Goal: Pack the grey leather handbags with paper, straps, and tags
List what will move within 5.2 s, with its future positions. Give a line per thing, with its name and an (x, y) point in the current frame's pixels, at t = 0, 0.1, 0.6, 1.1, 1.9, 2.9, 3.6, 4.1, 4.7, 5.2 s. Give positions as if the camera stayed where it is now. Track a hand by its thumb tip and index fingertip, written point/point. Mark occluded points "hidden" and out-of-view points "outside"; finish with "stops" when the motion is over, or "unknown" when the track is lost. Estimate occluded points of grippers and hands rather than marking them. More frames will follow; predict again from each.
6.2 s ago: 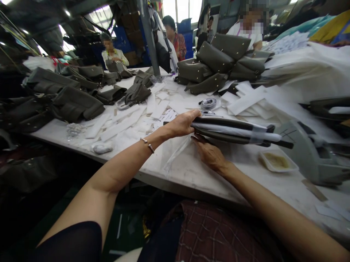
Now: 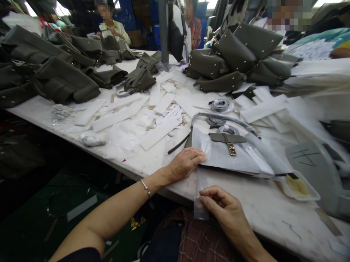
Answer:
grey handbag wrapped in white paper: (231, 154) (232, 154) (231, 154) (232, 154) (231, 153) (230, 152) (234, 154) (234, 151) (239, 153) (237, 157)
clear plastic strip: (201, 195) (205, 193) (207, 183) (216, 186) (205, 199) (212, 155) (223, 180) (222, 159) (213, 153) (212, 151)
left hand: (200, 164)/(207, 161) (200, 163)/(207, 160) (201, 167)/(207, 161) (200, 166)/(207, 162) (199, 156)/(207, 153) (218, 167)/(210, 163) (206, 165)/(211, 159) (212, 165)/(215, 161) (210, 157)/(210, 163) (210, 158)/(211, 161)
right hand: (202, 197)/(203, 194) (207, 193)/(206, 191) (215, 187)/(208, 181) (225, 181)/(216, 163) (211, 196)/(198, 195) (212, 149)/(212, 158) (226, 178)/(217, 179) (219, 157)/(218, 164) (212, 148)/(212, 150) (209, 147)/(212, 148)

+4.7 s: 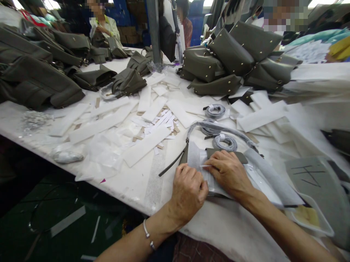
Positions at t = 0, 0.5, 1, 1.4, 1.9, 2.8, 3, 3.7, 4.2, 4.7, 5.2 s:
grey handbag wrapped in white paper: (235, 175) (234, 179) (235, 181) (227, 179) stops
clear plastic strip: (207, 172) (206, 170) (204, 166) (206, 162) (203, 162) (202, 162) (203, 162) (202, 166) (202, 162) (200, 168) (198, 168)
left hand: (203, 179)/(203, 186) (202, 179)/(203, 184) (221, 197)/(213, 178) (208, 196)/(213, 178) (200, 182)/(213, 177) (201, 184)/(213, 178) (206, 190)/(213, 178) (208, 185)/(212, 177) (208, 186)/(211, 177) (203, 196)/(207, 189) (200, 200)/(205, 193)
right hand: (206, 165)/(206, 168) (202, 163)/(206, 164) (202, 160)/(206, 159) (246, 146)/(245, 144) unknown

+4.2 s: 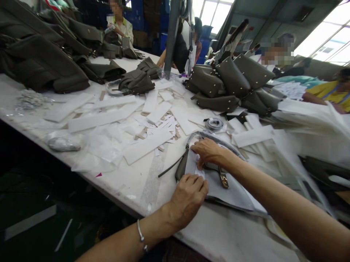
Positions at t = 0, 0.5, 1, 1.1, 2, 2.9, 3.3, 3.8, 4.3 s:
grey handbag wrapped in white paper: (221, 183) (221, 183) (221, 183) (221, 183) (212, 198) (207, 192) stops
clear plastic strip: (200, 170) (198, 174) (196, 174) (196, 176) (193, 191) stops
coiled grey strap: (223, 153) (223, 153) (223, 153) (223, 153) (223, 153) (205, 132) (203, 155) (201, 152) (196, 153)
left hand: (204, 192)/(208, 184) (200, 201)/(203, 195) (197, 204)/(202, 198) (197, 205)/(202, 198) (211, 149)/(214, 148) (204, 129)/(204, 127) (201, 148)/(204, 147) (197, 146)/(196, 144) (192, 142)/(192, 139)
right hand: (201, 169)/(196, 155) (196, 169)/(200, 163) (195, 159)/(197, 160) (197, 156)/(198, 158) (192, 163)/(191, 165) (193, 162)/(192, 166) (190, 167)/(190, 171) (200, 160)/(199, 160) (198, 148)/(196, 144)

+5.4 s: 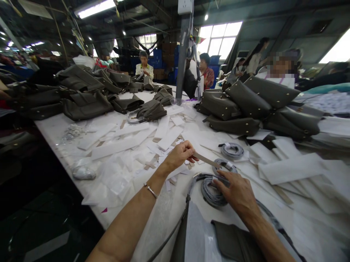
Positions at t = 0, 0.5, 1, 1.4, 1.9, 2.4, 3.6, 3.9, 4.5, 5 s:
coiled grey strap: (214, 191) (215, 191) (215, 191) (215, 191) (213, 191) (211, 187) (209, 191) (208, 192) (206, 186) (211, 186)
small brown and white paper tag: (205, 159) (212, 174) (215, 179) (219, 173) (226, 181) (229, 193) (221, 201) (220, 202) hidden hidden
left hand: (197, 149)/(192, 152) (214, 164)/(209, 165) (216, 163)/(210, 164) (215, 162)/(217, 163) (208, 182)/(210, 178) (205, 177)/(207, 172) (213, 172)/(212, 172) (212, 174)/(202, 176) (209, 168)/(208, 173) (219, 173)/(219, 176)
right hand: (218, 177)/(218, 171) (217, 177)/(214, 177) (213, 181)/(215, 185) (224, 180)/(219, 183) (228, 181)/(228, 180) (222, 188)/(220, 191) (216, 189)/(211, 190) (215, 190)/(209, 191) (217, 188)/(209, 185) (223, 184)/(218, 179)

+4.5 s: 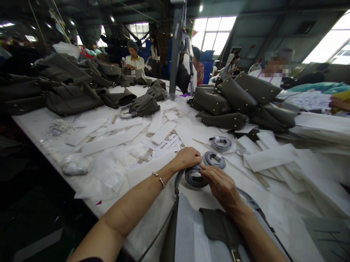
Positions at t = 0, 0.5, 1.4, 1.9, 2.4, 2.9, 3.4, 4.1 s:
coiled grey strap: (196, 175) (201, 175) (208, 176) (212, 180) (209, 181) (197, 176) (196, 183) (202, 176)
left hand: (199, 160)/(199, 164) (208, 163)/(208, 166) (211, 181)/(207, 170) (208, 183)/(207, 171) (207, 183)/(206, 181) (203, 174)/(207, 174) (205, 180)/(209, 176) (209, 181)/(208, 179)
right hand: (206, 176)/(199, 174) (211, 172)/(207, 168) (206, 171)/(212, 175) (208, 176)/(209, 175) (207, 174)/(207, 176) (207, 171)/(204, 171) (208, 185)/(205, 187) (210, 174)/(207, 173)

